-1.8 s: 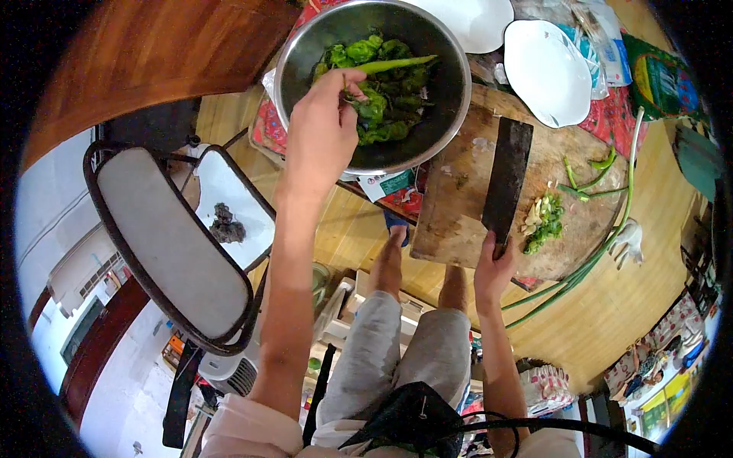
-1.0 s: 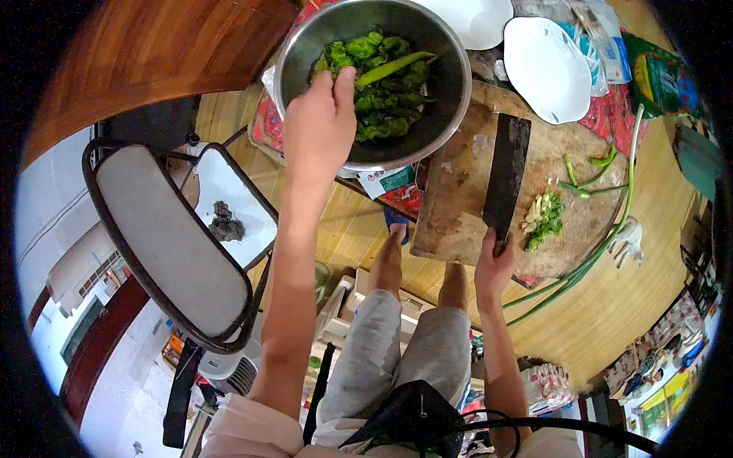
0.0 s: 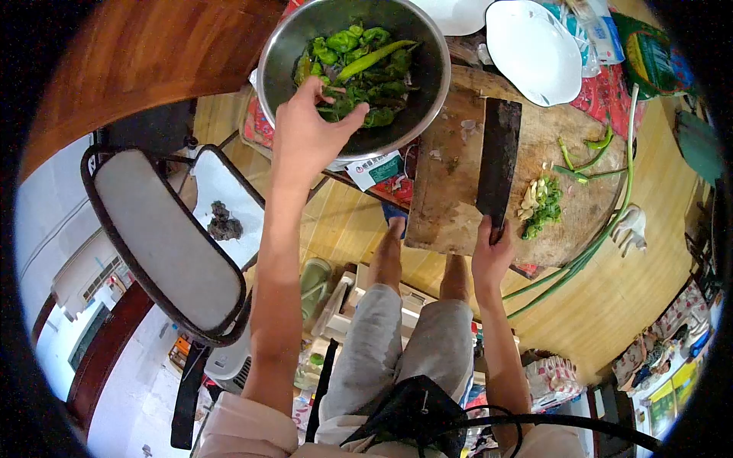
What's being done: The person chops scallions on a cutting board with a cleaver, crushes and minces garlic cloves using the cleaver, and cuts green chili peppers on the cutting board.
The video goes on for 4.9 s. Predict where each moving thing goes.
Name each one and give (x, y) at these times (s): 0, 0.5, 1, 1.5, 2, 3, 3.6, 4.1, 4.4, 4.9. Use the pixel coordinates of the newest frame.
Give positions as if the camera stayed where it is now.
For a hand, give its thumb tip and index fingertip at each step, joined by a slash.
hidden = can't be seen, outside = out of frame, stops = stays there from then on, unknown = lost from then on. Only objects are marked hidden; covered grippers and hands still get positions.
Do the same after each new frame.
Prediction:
dark steel cleaver: (498, 160) (496, 161) (498, 109) (479, 45) (526, 83) (509, 241) (507, 238) (508, 233) (504, 219) (508, 184)
long green chili pepper: (373, 57) (373, 57) (368, 56) (367, 74) (453, 124) (491, 199) (498, 192) (489, 188) (483, 189) (484, 192)
left hand: (365, 112)/(335, 89) (370, 95)/(363, 90) (347, 86)/(337, 71) (365, 83)/(349, 67) (440, 126)/(455, 116) (484, 206)/(490, 189) (485, 199)/(498, 186) (491, 194)/(501, 181) (486, 197)/(503, 184) (484, 203)/(497, 186)
right hand: (489, 214)/(488, 222) (489, 216)/(488, 227) (483, 183)/(487, 196) (472, 128)/(476, 136) (498, 164)/(498, 174) (504, 282)/(516, 268) (503, 285)/(512, 270) (504, 278)/(512, 265) (500, 274)/(507, 260) (506, 242)/(510, 232)

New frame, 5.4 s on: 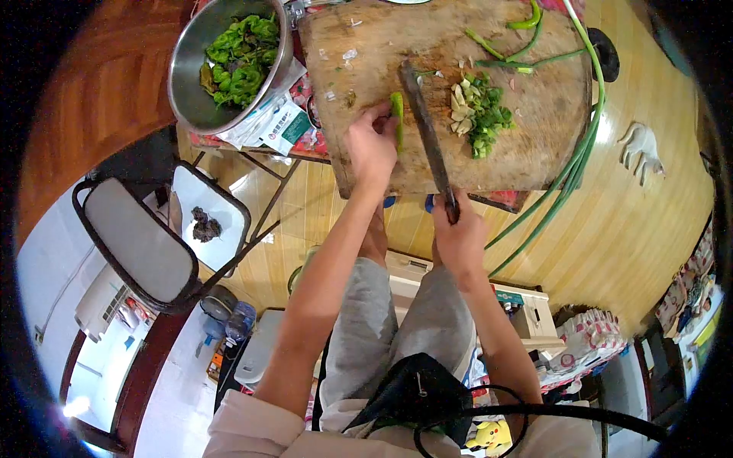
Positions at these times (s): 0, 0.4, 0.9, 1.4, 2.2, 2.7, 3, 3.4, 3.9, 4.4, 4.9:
dark steel cleaver: (427, 132) (412, 142) (409, 142) (396, 108) (419, 148) (414, 150) (411, 151) (407, 152) (404, 146) (393, 116) (407, 142)
long green chili pepper: (397, 117) (398, 124) (399, 116) (398, 105) (392, 101) (392, 115) (393, 117) (395, 114) (396, 112) (395, 104) (393, 97)
right hand: (440, 201)/(447, 183) (424, 206)/(431, 192) (415, 206)/(429, 183) (412, 180)/(423, 157) (430, 213)/(439, 191) (428, 221)/(436, 200) (422, 220)/(429, 199) (419, 215)/(425, 193) (408, 207)/(421, 182) (406, 176)/(415, 155) (417, 199)/(426, 183)

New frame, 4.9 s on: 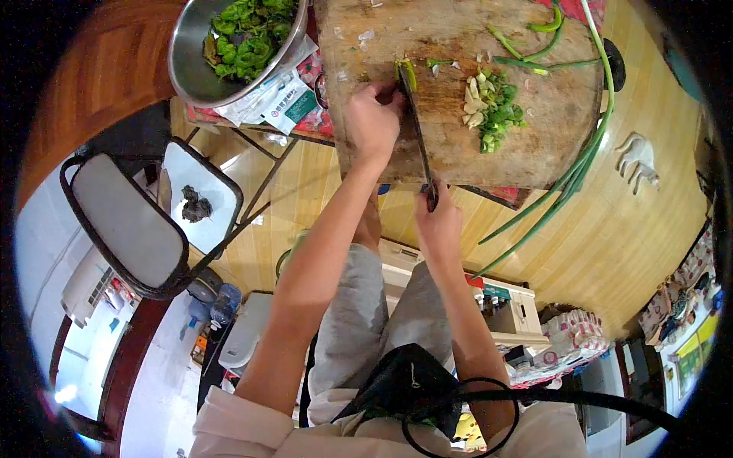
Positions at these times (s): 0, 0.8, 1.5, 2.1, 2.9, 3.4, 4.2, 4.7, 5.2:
dark steel cleaver: (417, 129) (436, 99) (418, 128) (412, 138) (412, 84) (461, 123) (488, 141) (455, 140) (433, 137)
long green chili pepper: (409, 82) (412, 104) (411, 109) (411, 103) (400, 103) (424, 99) (463, 116) (452, 118) (451, 120)
left hand: (398, 93)/(389, 84) (398, 118)/(392, 111) (398, 119)/(396, 107) (398, 118)/(395, 107) (396, 115)/(390, 106) (412, 96)/(403, 80) (439, 110)/(435, 92) (421, 134)/(419, 118) (409, 128)/(408, 116)
right hand: (424, 188)/(433, 173) (436, 178)/(446, 161) (424, 199)/(434, 177) (417, 204)/(428, 184) (424, 155)/(431, 143) (460, 192)/(465, 182) (481, 206)/(488, 194) (461, 211)/(467, 193) (441, 203)/(449, 183)

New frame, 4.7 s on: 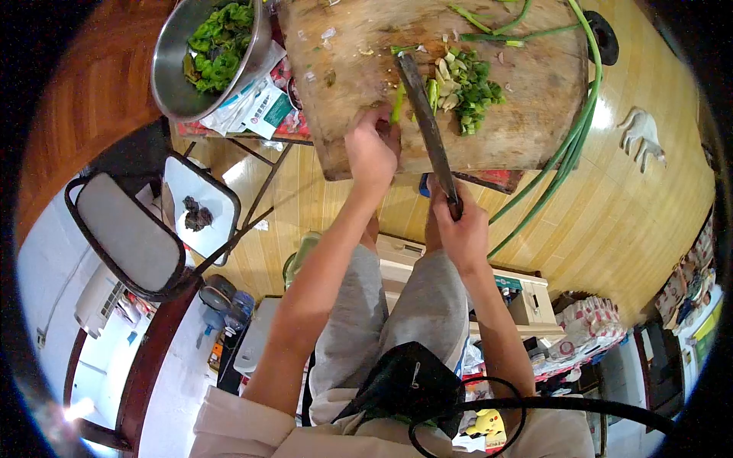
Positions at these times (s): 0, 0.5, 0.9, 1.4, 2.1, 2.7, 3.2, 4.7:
dark steel cleaver: (426, 124) (404, 124) (395, 124) (400, 106) (465, 133) (445, 119) (393, 47) (394, 95)
left hand: (392, 123)/(387, 106) (378, 118)/(376, 106) (379, 117)/(377, 106) (371, 118)/(364, 104) (392, 75)/(387, 63) (380, 47)/(373, 39) (321, 6)/(309, 7) (339, 100)/(343, 87)
right hand: (439, 196)/(446, 177) (418, 191)/(426, 170) (400, 194)/(411, 175) (406, 180)/(416, 160) (452, 205)/(456, 197) (441, 191)/(446, 184) (401, 123)/(407, 115) (394, 164)/(405, 159)

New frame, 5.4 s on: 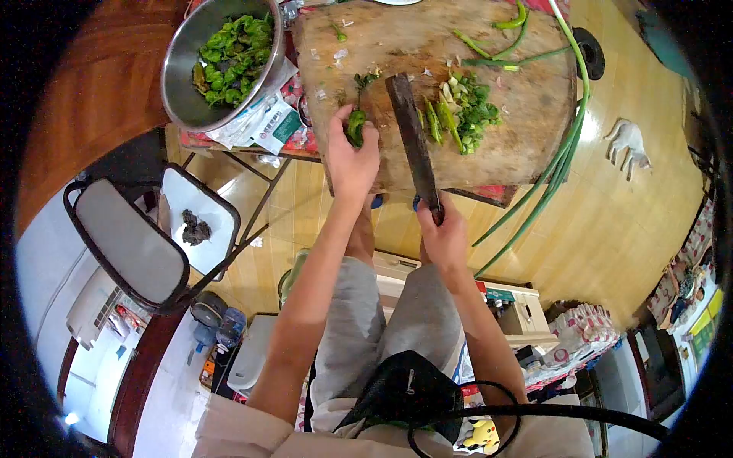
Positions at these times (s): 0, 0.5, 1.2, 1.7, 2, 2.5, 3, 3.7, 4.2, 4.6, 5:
dark steel cleaver: (412, 140) (383, 122) (392, 119) (387, 141) (384, 140) (367, 115) (426, 113) (412, 98) (409, 118) (402, 133) (389, 132)
leafy green herb sprig: (356, 124) (345, 129) (354, 121) (359, 125) (357, 127) (352, 132) (379, 132) (379, 132) (376, 126) (380, 117) (376, 112)
left hand: (365, 119)/(347, 105) (345, 123)/(338, 106) (356, 117)/(347, 108) (358, 124)/(349, 112) (355, 121)/(353, 110) (356, 125)/(352, 117) (376, 101)/(364, 89) (352, 47)/(343, 51) (373, 125)/(361, 117) (377, 114)/(372, 111) (377, 112)/(371, 106)
right hand: (423, 205)/(428, 194) (406, 181)/(410, 172) (412, 190)/(419, 174) (404, 207)/(412, 191) (399, 207)/(402, 191) (379, 175)/(393, 154) (427, 191)/(433, 179) (415, 169)/(420, 166) (414, 188)/(422, 179) (403, 205)/(411, 195) (391, 204)/(405, 181)

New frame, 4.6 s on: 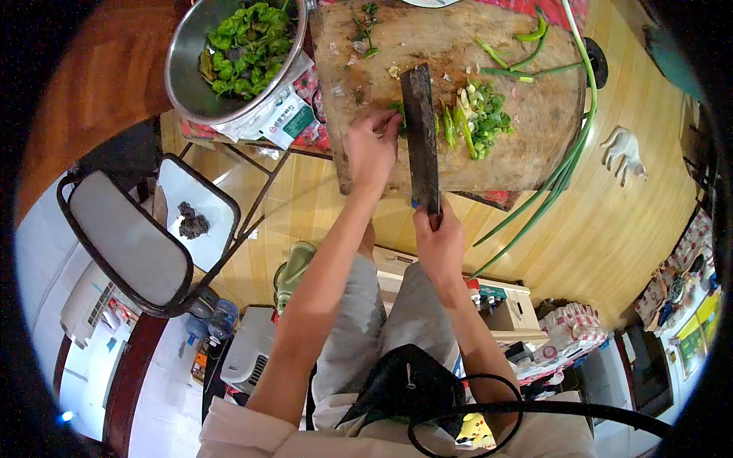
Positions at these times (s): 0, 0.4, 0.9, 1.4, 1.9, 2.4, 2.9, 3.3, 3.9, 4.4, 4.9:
dark steel cleaver: (421, 137) (411, 137) (415, 139) (412, 133) (406, 112) (429, 115) (426, 133) (418, 138) (415, 137) (403, 90) (412, 132)
leafy green herb sprig: (397, 118) (393, 113) (401, 114) (411, 109) (411, 107) (399, 116) (408, 112) (423, 115) (426, 114) (424, 111) (395, 114)
left hand: (397, 116)/(391, 112) (396, 114)/(390, 107) (397, 106)/(388, 97) (401, 107)/(393, 100) (399, 107)/(392, 101) (393, 111)/(383, 102) (403, 114)/(396, 103) (398, 110)/(396, 100) (394, 111)/(395, 98) (395, 115)/(389, 107) (378, 116)/(374, 105)
right hand: (420, 209)/(426, 199) (410, 208)/(424, 186) (417, 212)/(427, 193) (411, 197)/(423, 178) (408, 176)/(421, 156) (429, 185)/(437, 178) (428, 205)/(437, 188) (424, 208)/(434, 187) (417, 205)/(427, 184) (406, 156)/(423, 133) (419, 196)/(424, 186)

